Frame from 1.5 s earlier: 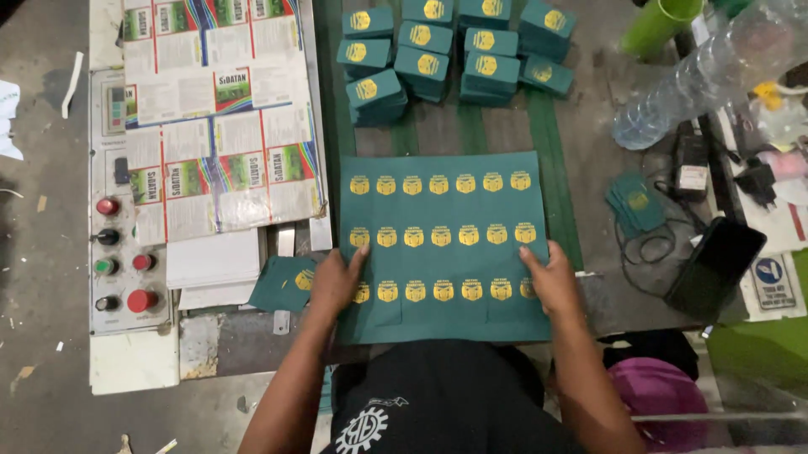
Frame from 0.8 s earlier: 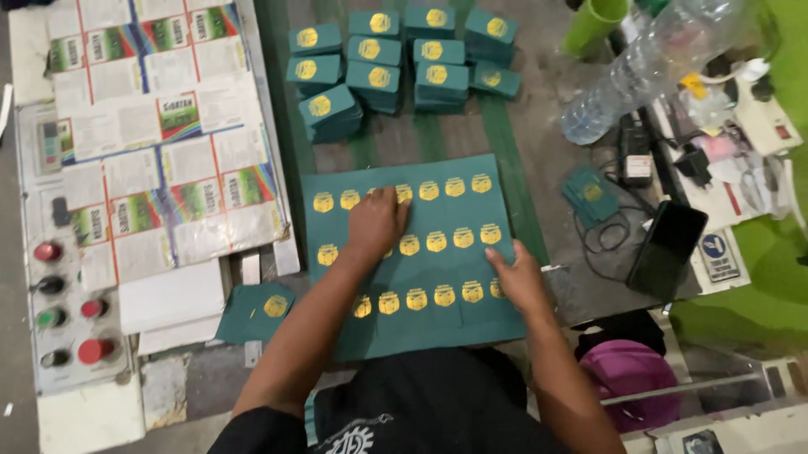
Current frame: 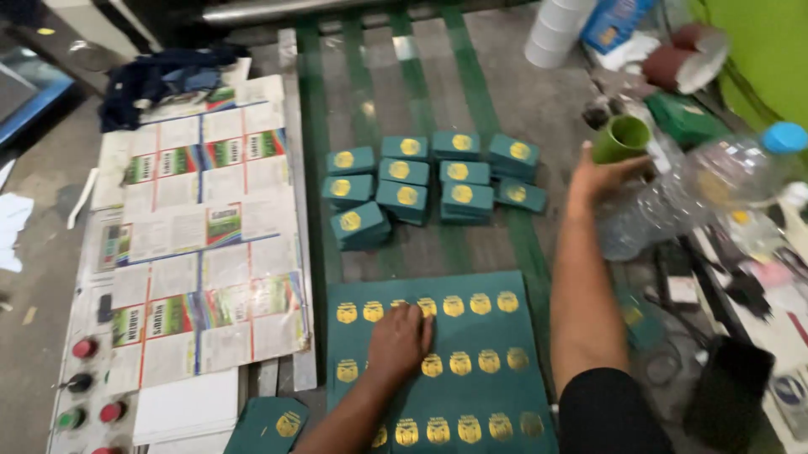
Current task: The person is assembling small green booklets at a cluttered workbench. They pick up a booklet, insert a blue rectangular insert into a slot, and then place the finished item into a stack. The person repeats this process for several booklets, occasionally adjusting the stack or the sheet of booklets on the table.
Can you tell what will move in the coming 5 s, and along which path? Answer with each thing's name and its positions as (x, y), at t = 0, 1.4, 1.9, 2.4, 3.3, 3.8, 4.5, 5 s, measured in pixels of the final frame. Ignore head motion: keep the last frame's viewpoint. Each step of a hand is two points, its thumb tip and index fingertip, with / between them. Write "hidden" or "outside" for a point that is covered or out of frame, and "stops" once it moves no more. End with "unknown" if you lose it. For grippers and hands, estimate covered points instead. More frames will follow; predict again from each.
green plastic cup: (619, 143) (478, 446) hidden hidden (558, 325) (588, 441) (603, 140) (627, 158)
left hand: (429, 317)/(417, 318) (438, 335)/(425, 331) (437, 326)/(424, 324) (435, 321)/(421, 320) (436, 324)/(424, 321) (441, 325)/(429, 322) (428, 327)/(415, 326) (429, 326)/(418, 328)
right hand: (586, 145)/(659, 157) (479, 403)/(543, 298) unknown

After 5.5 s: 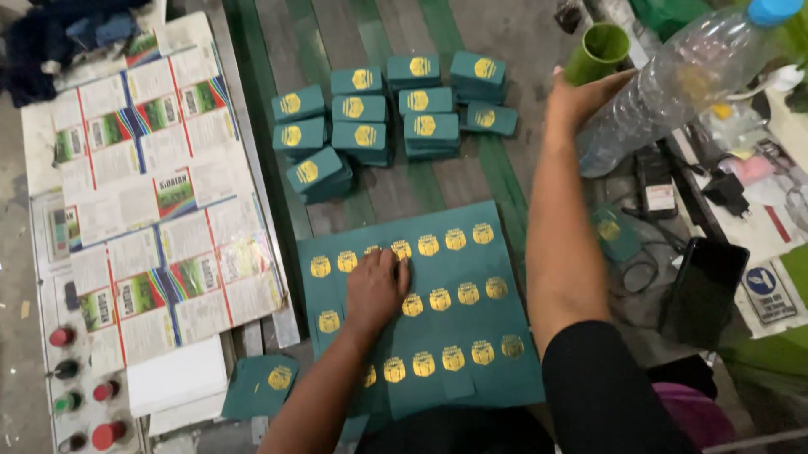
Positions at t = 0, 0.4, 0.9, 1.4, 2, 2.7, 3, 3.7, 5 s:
left hand: (406, 260)/(393, 263) (412, 261)/(398, 265) (427, 244)/(415, 244) (468, 208)/(458, 211) (464, 202)/(456, 210) (445, 208)/(440, 225) (440, 213)/(435, 230) (440, 214)/(433, 231) (458, 207)/(453, 218)
right hand: (560, 69)/(640, 68) (483, 242)/(486, 232) (477, 269)/(481, 256) (478, 272)/(481, 260) (493, 235)/(499, 219) (529, 221)/(519, 215) (502, 236)/(508, 225) (514, 233)/(502, 238) (505, 210)/(481, 226)

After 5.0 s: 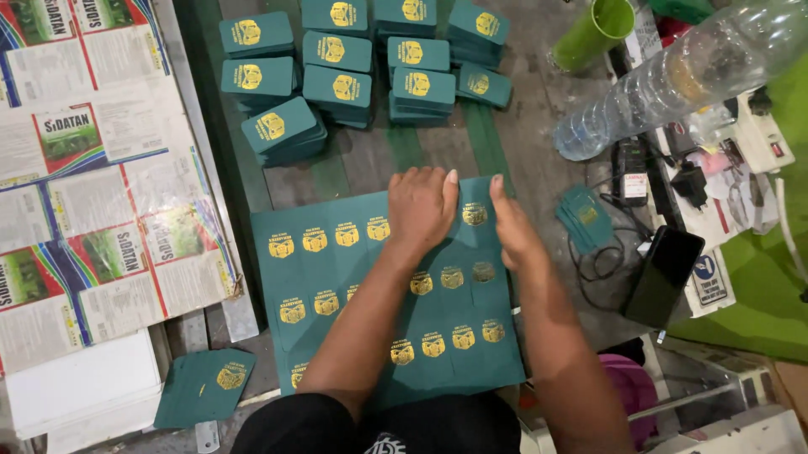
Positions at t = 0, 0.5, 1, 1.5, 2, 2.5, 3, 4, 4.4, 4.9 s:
bundle of green cards with gold logo: (475, 217) (475, 217) (476, 222) (478, 222) (483, 224) (482, 260) (477, 267) (488, 276) (429, 282) (405, 282)
left hand: (455, 175)/(445, 186) (455, 174)/(441, 186) (456, 173)/(441, 192) (483, 200)/(464, 195) (493, 236)/(472, 219) (474, 198)/(464, 198) (472, 205)/(466, 198) (475, 183)/(464, 178) (417, 291)/(417, 252) (393, 294)/(375, 258)
right hand: (498, 181)/(466, 194) (499, 178)/(468, 190) (505, 175)/(479, 203) (503, 181)/(479, 190) (500, 234)/(500, 190) (492, 270)/(482, 242) (494, 266)/(479, 238) (511, 277)/(499, 265) (436, 276)/(441, 252) (413, 285)/(418, 241)

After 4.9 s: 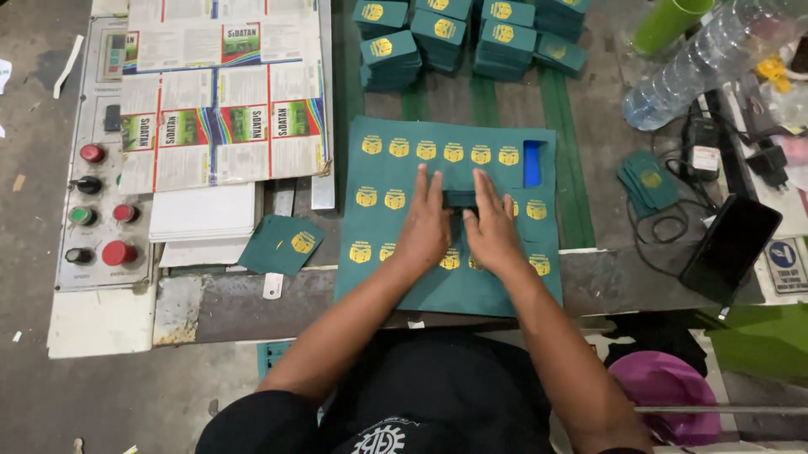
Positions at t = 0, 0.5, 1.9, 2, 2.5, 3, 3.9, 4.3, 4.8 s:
bundle of green cards with gold logo: (460, 198) (457, 195) (443, 272) (442, 273) (438, 277) (431, 279) (426, 280) stops
left hand: (448, 214)/(439, 174) (435, 209)/(429, 173) (439, 221)/(448, 257) (440, 222)/(447, 258) (440, 222)/(446, 262) (439, 224)/(443, 269) stops
right hand: (465, 216)/(476, 172) (469, 211)/(478, 177) (469, 275)/(462, 257) (468, 277)/(461, 258) (466, 283)/(460, 261) (465, 287)/(456, 281) stops

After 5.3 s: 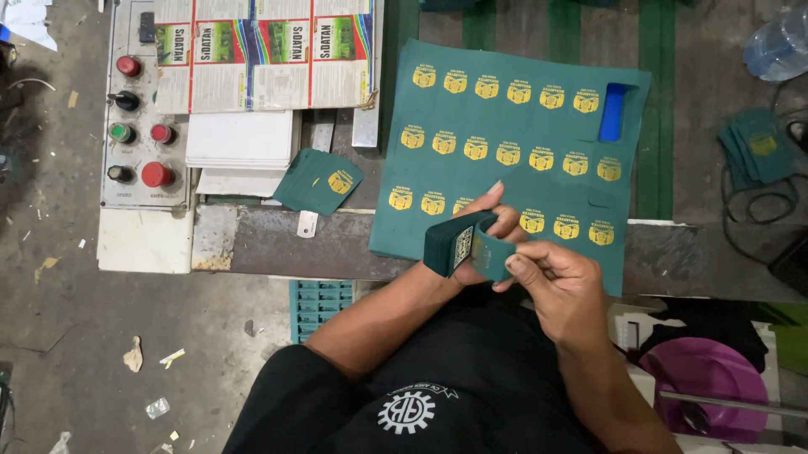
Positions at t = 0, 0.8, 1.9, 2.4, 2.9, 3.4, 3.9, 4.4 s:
bundle of green cards with gold logo: (466, 247) (477, 246) (567, 213) (581, 194) (580, 181) (579, 183) (592, 249) (744, 117)
left hand: (494, 182)/(487, 237) (497, 182)/(492, 236) (529, 213)/(518, 187) (530, 199)/(529, 189) (542, 197)/(539, 183) (532, 197)/(530, 183) (528, 261)/(552, 233) (560, 98)/(546, 90)
right hand: (514, 258)/(503, 252) (519, 258)/(507, 262) (560, 227)/(563, 209) (577, 215)/(567, 197) (574, 212)/(566, 193) (570, 215)/(575, 182) (560, 265)/(573, 235) (709, 146)/(721, 133)

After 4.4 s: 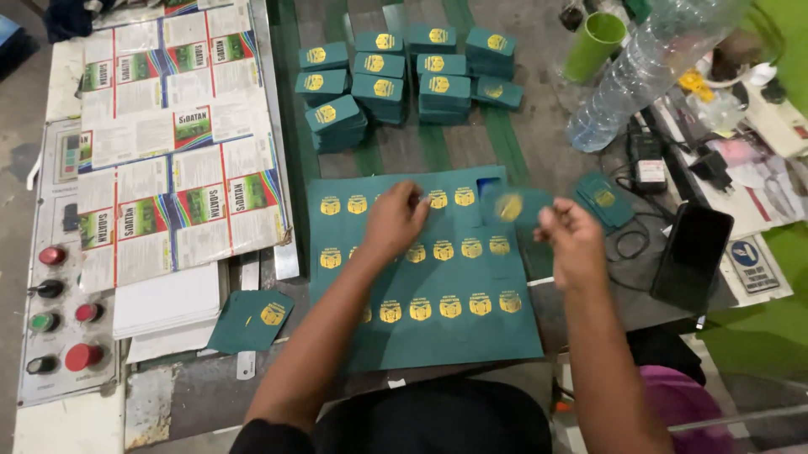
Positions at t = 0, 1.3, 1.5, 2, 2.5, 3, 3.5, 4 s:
bundle of green cards with gold logo: (520, 207) (484, 89) stops
left hand: (431, 202)/(419, 197) (444, 182)/(436, 182) (444, 180)/(437, 181) (449, 185)/(443, 188) (454, 177)/(448, 176) (452, 167)/(445, 174) stops
right hand: (544, 216)/(549, 205) (515, 104)/(524, 112) (523, 102)/(548, 96) (481, 212)/(494, 200) (491, 195)/(492, 204) (504, 165)/(490, 183) (502, 165)/(489, 193) (495, 172)/(485, 193)

